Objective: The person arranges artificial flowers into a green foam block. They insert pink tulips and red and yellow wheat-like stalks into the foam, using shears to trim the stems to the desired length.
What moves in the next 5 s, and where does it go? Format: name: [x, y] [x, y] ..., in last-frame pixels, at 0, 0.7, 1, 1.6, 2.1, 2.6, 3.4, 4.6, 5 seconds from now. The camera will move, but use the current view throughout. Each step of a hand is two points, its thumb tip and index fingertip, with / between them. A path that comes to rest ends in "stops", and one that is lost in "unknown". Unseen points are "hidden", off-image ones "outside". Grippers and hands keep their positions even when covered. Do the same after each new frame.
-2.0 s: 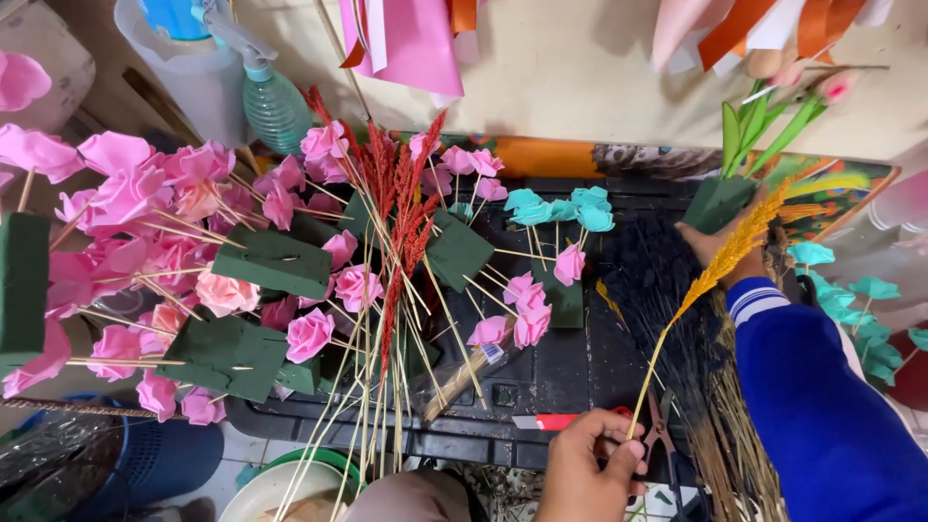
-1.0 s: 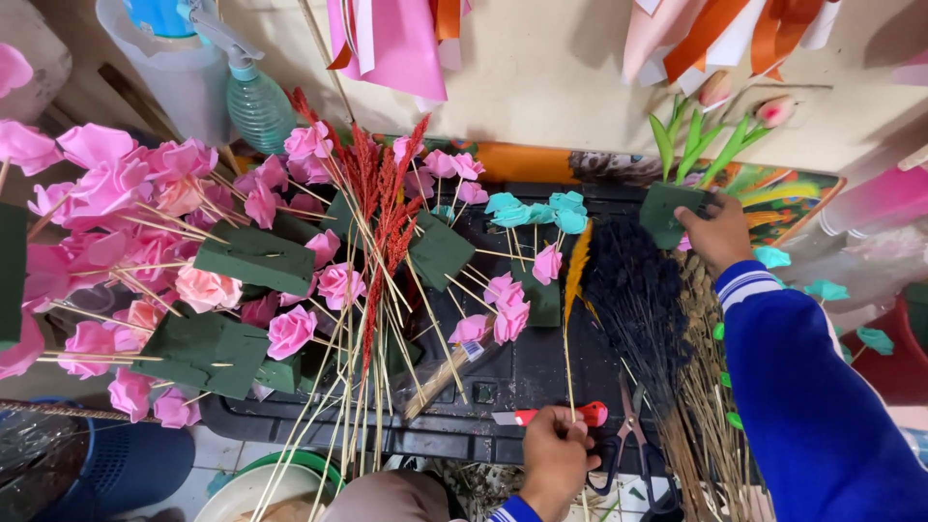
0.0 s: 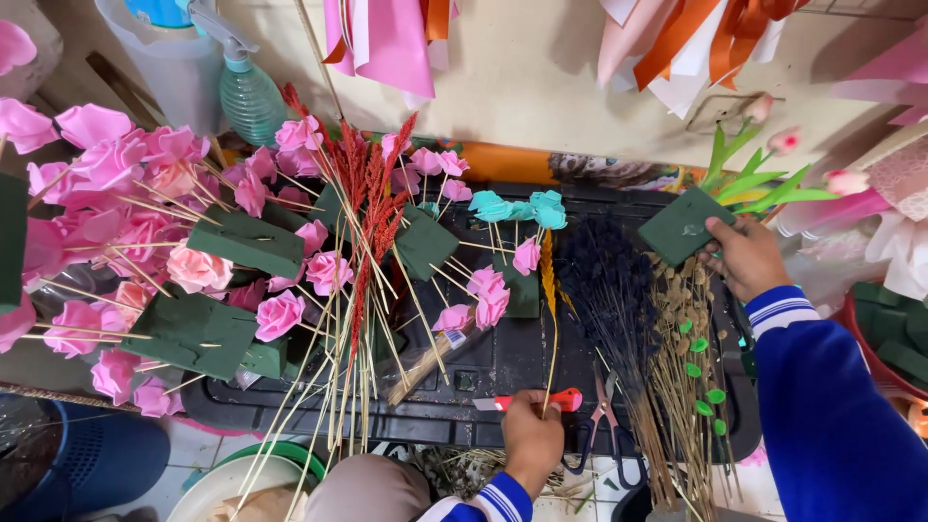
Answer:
green foam block with tulips: [684, 226] [691, 274] [585, 398] [570, 417] [658, 433] stops
yellow wheat stalk: [551, 300] [547, 309] [518, 438] stops
dark-handled shears: [603, 413] [603, 413] [603, 413] [603, 413] [603, 413] [603, 413] [601, 413] [631, 465] [619, 455]
pale pink tulip: [795, 194] [871, 253] [701, 274] [590, 286] stops
pink and cream tulip: [734, 142] [787, 152] [594, 236] [513, 289] stops
left hand: [550, 404]/[549, 402] [558, 401]/[546, 381] [542, 391]/[543, 376] [495, 360]/[500, 363] [357, 242]/[350, 234] [348, 223]/[347, 233] [550, 355]/[556, 366] [558, 322]/[559, 333] [557, 322]/[558, 334]
right hand: [711, 218]/[714, 223] [718, 277]/[735, 275] [624, 358]/[625, 358] [578, 367]/[578, 342] [588, 388]/[585, 359] [591, 393]/[586, 364] [605, 446]/[611, 442] outside/[636, 462] [618, 476]/[614, 443]

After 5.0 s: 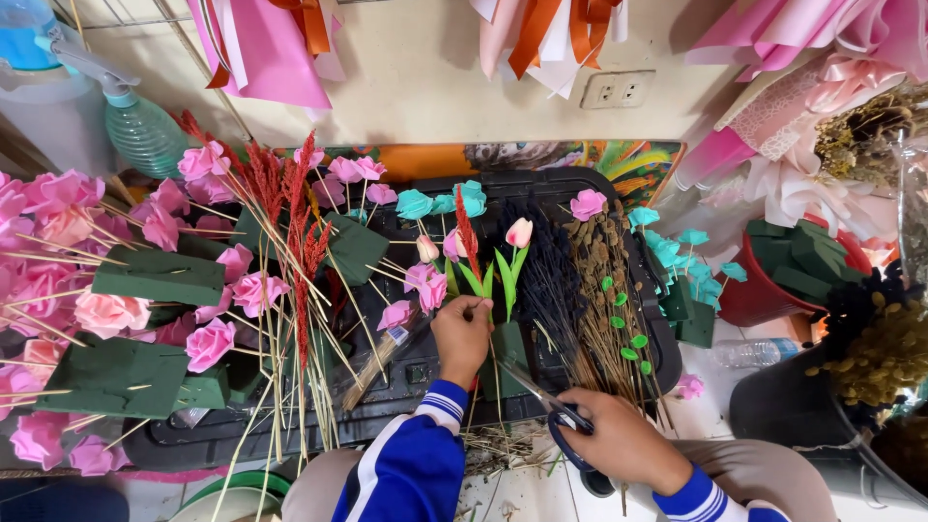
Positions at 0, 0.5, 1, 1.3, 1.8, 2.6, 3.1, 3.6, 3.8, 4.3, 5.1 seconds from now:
green foam block with tulips: [505, 361] [505, 361] [505, 361] [505, 361] [505, 361] [505, 361] [491, 362] [519, 368] [531, 381] [530, 389] [499, 363]
red wheat stalk: [470, 252] [521, 278] [540, 299] [576, 314] [569, 305] [513, 280] [565, 273] [587, 265] [597, 264] [591, 254] [453, 315]
dark-handled shears: [557, 409] [569, 423] [582, 430] [586, 425] [592, 421] hidden hidden hidden hidden hidden hidden
pale pink tulip: [513, 261] [513, 261] [513, 261] [513, 261] [513, 261] [513, 261] [513, 264] [527, 256] [534, 262] [484, 279] [543, 243]
pink and cream tulip: [442, 273] [442, 273] [442, 273] [442, 273] [442, 273] [442, 273] [446, 279] [462, 274] [494, 268] [461, 288] [446, 283]
left hand: [488, 300]/[491, 311] [517, 331]/[521, 344] [529, 348]/[533, 362] [557, 363]/[558, 374] [548, 355]/[550, 363] [519, 336]/[522, 334] [492, 354]/[459, 344] [527, 359]/[498, 345] [545, 363]/[512, 350] [555, 367]/[492, 323] [528, 356]/[488, 333]
right hand: [556, 426]/[552, 399] [581, 441]/[570, 421] [595, 451]/[588, 439] [595, 438]/[609, 431] [609, 432]/[612, 433] [537, 362]/[527, 362] [524, 332]/[517, 339] [549, 333]/[537, 338] [559, 340]/[550, 345] [567, 324]/[558, 333] [554, 319]/[545, 319]

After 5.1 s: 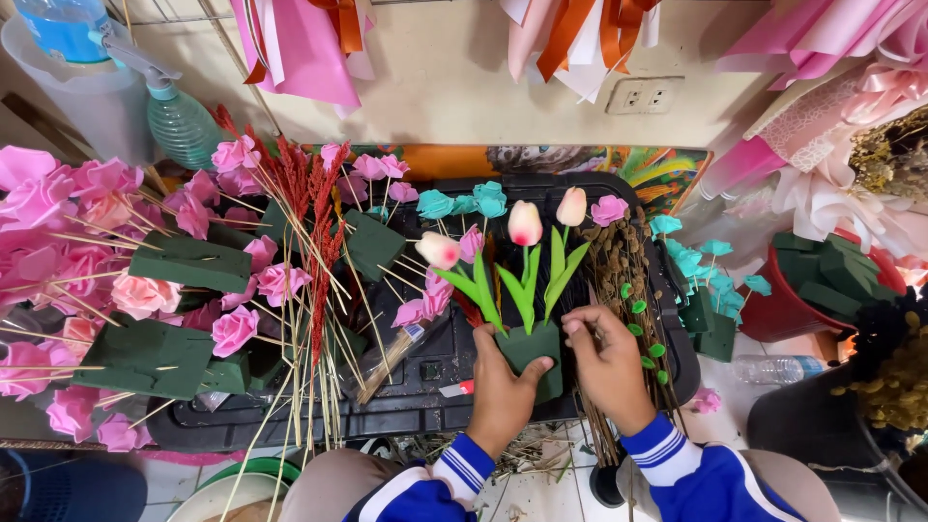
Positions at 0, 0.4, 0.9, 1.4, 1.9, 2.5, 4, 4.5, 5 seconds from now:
green foam block with tulips: [532, 358] [567, 355] [543, 352] [534, 357] [560, 358] [589, 360] [620, 362] [604, 360] [609, 361]
pale pink tulip: [566, 246] [607, 268] [703, 229] [654, 217] [623, 217] [608, 229] [595, 244] [591, 237] [580, 245]
pink and cream tulip: [467, 283] [498, 284] [517, 284] [517, 293] [508, 290] [501, 290] [498, 284] [493, 279] [490, 283]
left hand: [546, 359]/[506, 334] [555, 365]/[534, 337] [556, 370]/[540, 340] [557, 375]/[541, 341] [557, 376]/[539, 347] [559, 378]/[540, 347] [565, 372]/[544, 347] stops
right hand: [574, 323]/[565, 323] [563, 325]/[554, 323] [642, 273]/[630, 272] [615, 272]/[603, 279] [596, 285]/[584, 281] [584, 298]/[581, 311] [572, 313]/[578, 333] [578, 317]/[572, 323] [568, 325]/[570, 331]

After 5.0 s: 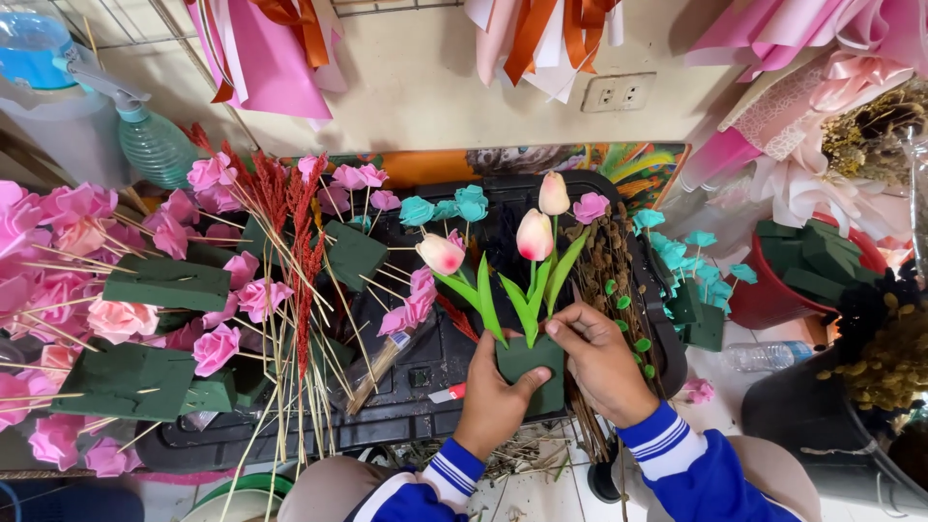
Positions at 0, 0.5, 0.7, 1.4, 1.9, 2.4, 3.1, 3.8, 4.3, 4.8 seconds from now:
green foam block with tulips: [531, 374] [524, 362] [520, 365] [514, 382] [512, 383] [514, 384] [519, 380] [525, 372] stops
pale pink tulip: [555, 246] [541, 233] [520, 240] [509, 255] [510, 257] [518, 257] [532, 251] [546, 240] [558, 235] [562, 233]
pink and cream tulip: [468, 289] [454, 274] [444, 283] [378, 246] [401, 232] [419, 232] [453, 240] [475, 253] [481, 248] [483, 255]
left hand: [547, 370]/[522, 346] [498, 340]/[485, 318] [484, 331]/[483, 328] [422, 291]/[423, 291] [437, 280]/[435, 278] [451, 284]/[448, 281] [476, 296]/[472, 291] [500, 310]/[498, 311] [490, 311]/[495, 302] [508, 319]/[514, 323]
right hand: [550, 325]/[552, 331] [532, 345]/[526, 336] [524, 345]/[514, 331] [505, 370]/[511, 354] [505, 375]/[510, 360] [507, 372]/[516, 361] [512, 366]/[517, 347] [520, 357]/[529, 346] stops

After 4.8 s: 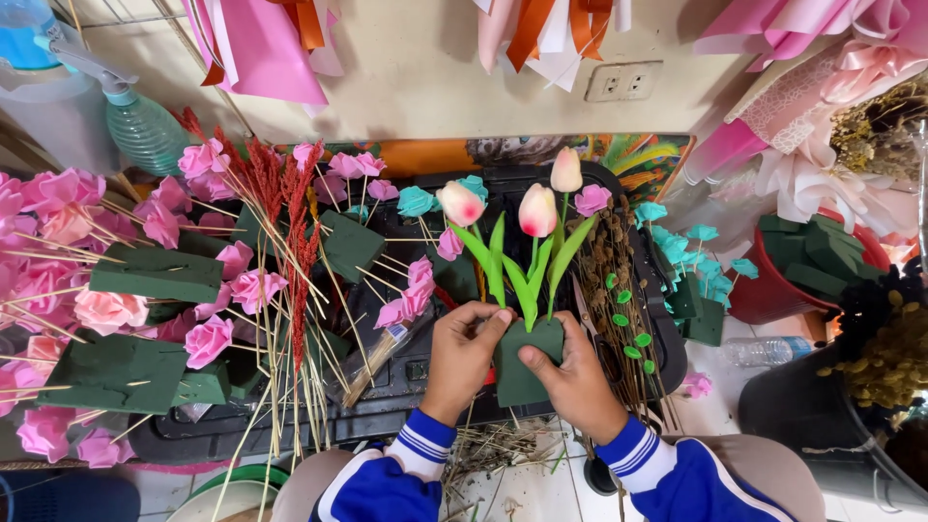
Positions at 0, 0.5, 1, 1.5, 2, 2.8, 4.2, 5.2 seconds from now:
green foam block with tulips: [528, 362] [531, 351] [542, 360] [541, 363] [538, 360] [438, 302] [541, 371] [543, 373]
red wheat stalk: [460, 316] [460, 316] [460, 316] [460, 316] [460, 316] [489, 376] [565, 153] [583, 152]
pale pink tulip: [564, 225] [579, 214] [589, 223] [586, 231] [584, 227] [417, 149] [611, 237] [622, 244]
pink and cream tulip: [483, 246] [492, 235] [501, 245] [501, 251] [497, 247] [346, 202] [507, 253] [513, 256]
left hand: [507, 313]/[513, 316] [538, 369]/[521, 317] [547, 369]/[540, 332] [545, 372]/[538, 335] [544, 369]/[535, 329] [442, 305]/[427, 270] [549, 380]/[541, 344] [548, 382]/[543, 348]
right hand: [524, 347]/[533, 336] [528, 341]/[536, 327] [569, 303]/[567, 311] [569, 311]/[570, 324] [581, 307]/[571, 300] [506, 381]/[508, 399] [549, 283]/[560, 294] [554, 280]/[559, 292]

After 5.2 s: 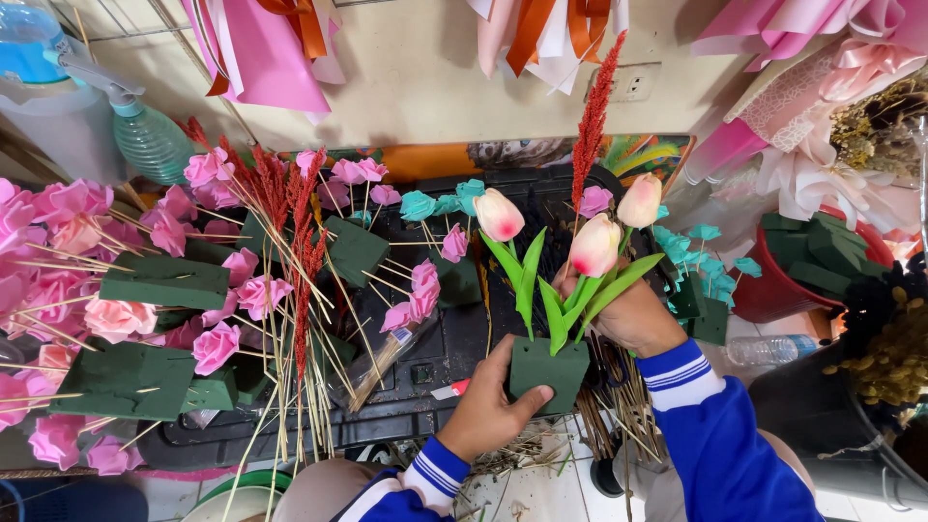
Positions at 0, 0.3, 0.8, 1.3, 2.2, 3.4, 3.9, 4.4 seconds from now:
red wheat stalk: [584, 157] [597, 162] [583, 172] [616, 178] [570, 198] [596, 170] [595, 167] [586, 172]
right hand: [557, 283]/[563, 295] [557, 289]/[563, 301] [558, 295]/[561, 301] [559, 304]/[557, 303] [549, 321]/[540, 310] [563, 280]/[583, 289] [579, 266]/[586, 278] [565, 267]/[588, 301]

